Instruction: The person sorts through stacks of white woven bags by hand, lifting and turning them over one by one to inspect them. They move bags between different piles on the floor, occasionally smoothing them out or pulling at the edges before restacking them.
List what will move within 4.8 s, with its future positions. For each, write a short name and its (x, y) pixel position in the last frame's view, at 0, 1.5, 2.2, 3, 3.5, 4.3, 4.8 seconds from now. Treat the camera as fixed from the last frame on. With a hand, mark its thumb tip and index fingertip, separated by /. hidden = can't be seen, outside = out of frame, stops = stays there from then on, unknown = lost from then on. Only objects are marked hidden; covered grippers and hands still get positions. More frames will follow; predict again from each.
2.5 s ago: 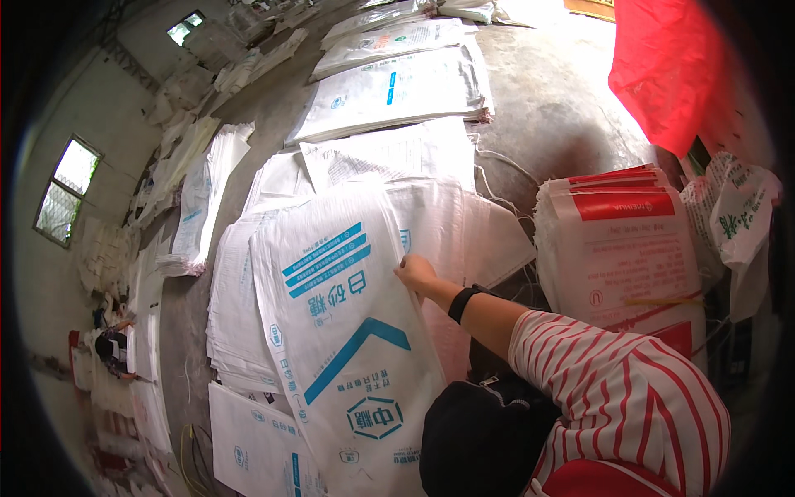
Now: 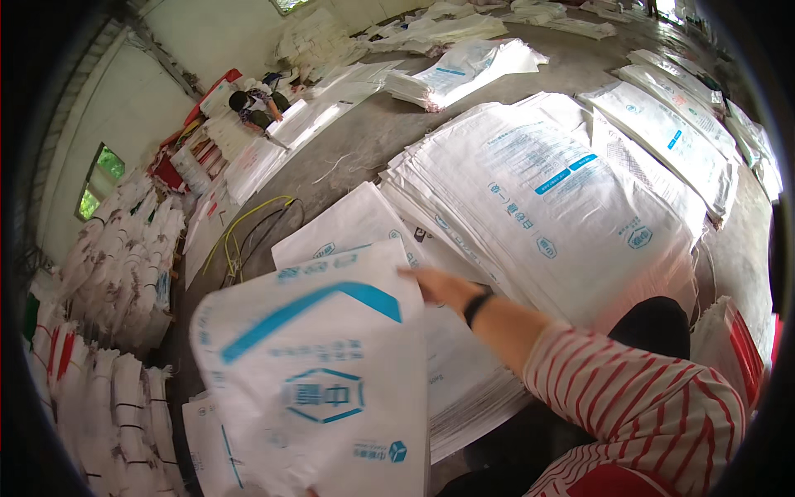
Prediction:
white woven bag with blue print: (317, 342) (328, 309) (372, 307) (374, 314) (375, 327) stops
left hand: (322, 486)/(328, 477) (313, 459)/(323, 446) (370, 433)/(375, 425) (429, 423)/(428, 425) (438, 440)/(428, 439) (389, 433)/(411, 433) (416, 459)/(412, 456)
right hand: (399, 270)/(391, 275) (395, 222)/(396, 221) (442, 316)/(444, 321) (480, 329)/(488, 327) (484, 336)/(490, 318) (477, 326)/(472, 304) (441, 435)/(434, 423)

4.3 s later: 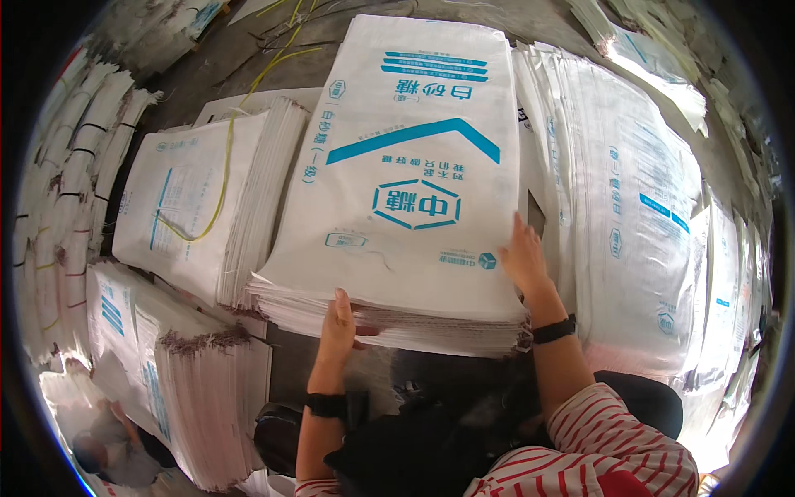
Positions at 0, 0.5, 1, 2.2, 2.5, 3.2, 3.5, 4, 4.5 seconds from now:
white woven bag with blue print: (414, 152) (412, 153) (409, 152) (418, 158) (406, 166) (414, 160) (416, 158) (410, 156) (409, 156)
left hand: (340, 289)/(357, 299) (343, 334)/(340, 326) (342, 336)/(341, 322) (305, 309)/(305, 302) (277, 270)/(268, 266) (260, 277)/(265, 286) (259, 283)/(267, 288) (254, 284)/(260, 287) (254, 275)/(254, 279)
right hand: (504, 241)/(517, 217) (391, 327)/(392, 307) (387, 315)/(391, 310) (393, 312)/(398, 309) (390, 317)/(394, 311) (491, 296)/(487, 307) (494, 297)/(490, 306) (493, 301)/(488, 311) (518, 268)/(506, 276)

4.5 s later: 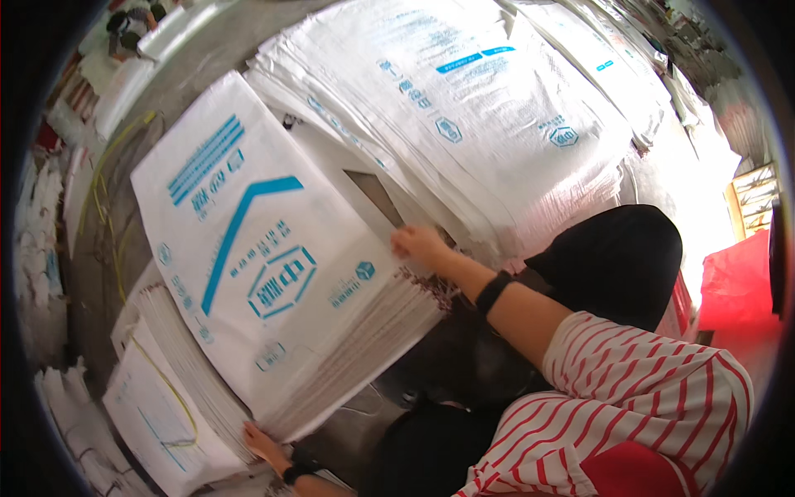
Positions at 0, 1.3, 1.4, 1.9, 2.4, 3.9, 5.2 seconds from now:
white woven bag with blue print: (255, 234) (265, 247) stops
white woven bag with blue print: (470, 93) (470, 93) (470, 93) (470, 93) (470, 93) (469, 101) (265, 158)
left hand: (246, 428)/(251, 429) (452, 484)/(459, 465) (457, 485)/(463, 466) (460, 487)/(462, 471) (470, 463)/(467, 443) (430, 289)/(416, 278) (279, 365)/(266, 357)
right hand: (384, 243)/(387, 254) (541, 339)/(535, 334) (546, 331)/(539, 328) (551, 323)/(545, 324) (561, 337)/(552, 330) (584, 175)/(587, 180) (553, 194)/(550, 195)

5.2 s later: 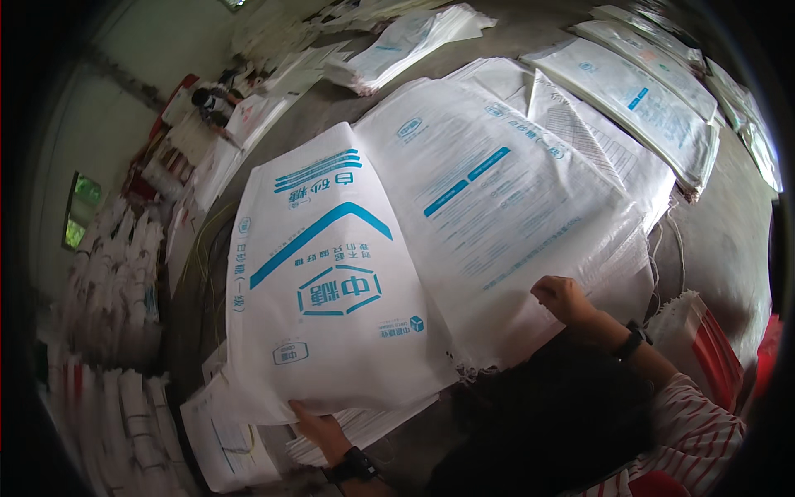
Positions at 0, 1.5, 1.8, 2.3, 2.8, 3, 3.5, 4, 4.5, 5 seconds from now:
white woven bag with blue print: (325, 255) (374, 302) (432, 238) (674, 179) (749, 168) (761, 193) (753, 263) (752, 274) (737, 251) (737, 245)
left hand: (298, 400)/(297, 395) (370, 387)/(378, 378) (388, 323)/(388, 299) (457, 378)/(451, 335) (431, 364)/(428, 345) (447, 344)/(440, 331) (553, 256)/(543, 256) (584, 244)/(572, 245) (601, 259)/(586, 257) (595, 266)/(579, 266)
right hand: (539, 292)/(540, 292) (497, 339)/(504, 368) (514, 219)/(474, 238) unknown

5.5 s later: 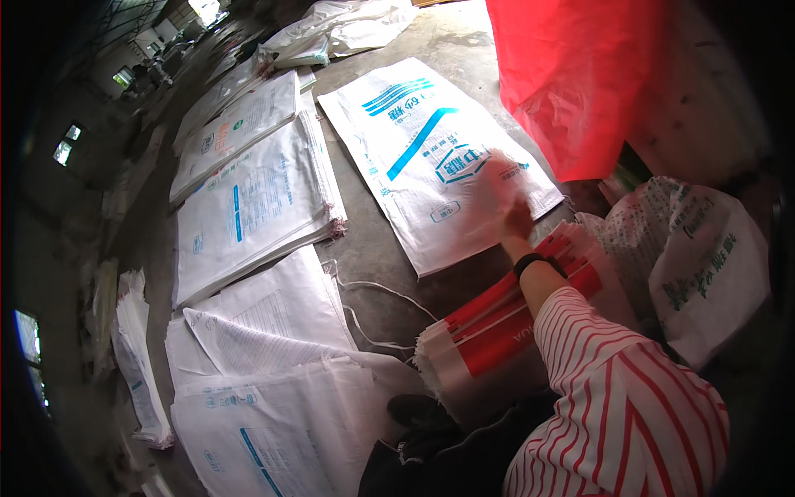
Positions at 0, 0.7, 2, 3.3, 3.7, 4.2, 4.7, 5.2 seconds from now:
white woven bag with blue print: (283, 447) (283, 447) (279, 452) outside outside stops
white woven bag with blue print: hidden hidden (264, 452) (281, 436) (277, 464) (275, 476) outside outside
left hand: outside/(351, 492) (378, 492)/(362, 491) (322, 491)/(319, 484) outside outside (355, 471)/(327, 469) outside outside
right hand: (501, 211)/(520, 194) (340, 394)/(336, 368) (320, 492)/(311, 486) (332, 347)/(336, 319) (340, 420)/(343, 414) (329, 420)/(335, 415) (325, 471)/(316, 465) (336, 476)/(334, 471)

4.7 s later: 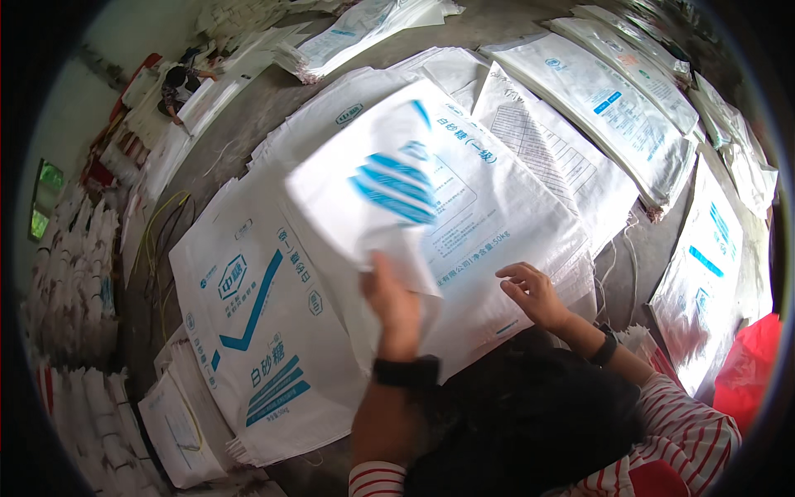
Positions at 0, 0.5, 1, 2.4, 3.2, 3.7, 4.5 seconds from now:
white woven bag with blue print: (373, 199) (244, 263) (240, 332) (267, 327) (263, 322) (275, 320) (276, 302)
white woven bag with blue print: (478, 217) (478, 217) (478, 217) (478, 217) (478, 217) (421, 225) (431, 216)
left hand: (371, 256)/(378, 246) (223, 387)/(222, 376) (287, 441)/(273, 435) (335, 421)/(314, 411) (318, 433)/(323, 426) (336, 434)/(322, 433) (328, 391)/(312, 387)
right hand: (506, 286)/(502, 271) (496, 300)/(489, 294) (495, 301)/(490, 296) (489, 305)/(485, 302) (518, 288)/(514, 287) (542, 274)/(542, 272) (570, 256)/(579, 252)

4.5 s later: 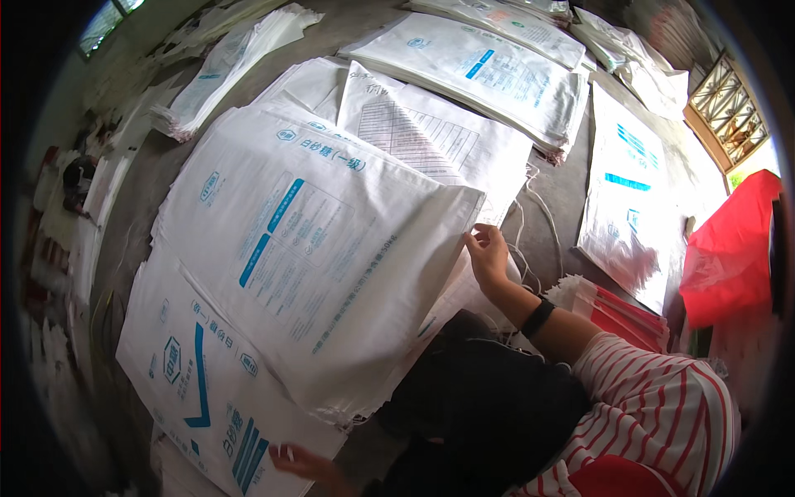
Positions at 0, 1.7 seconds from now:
left hand: (288, 446)/(273, 446) (417, 290)/(406, 277)
right hand: (467, 236)/(477, 228) (405, 259)/(411, 267)

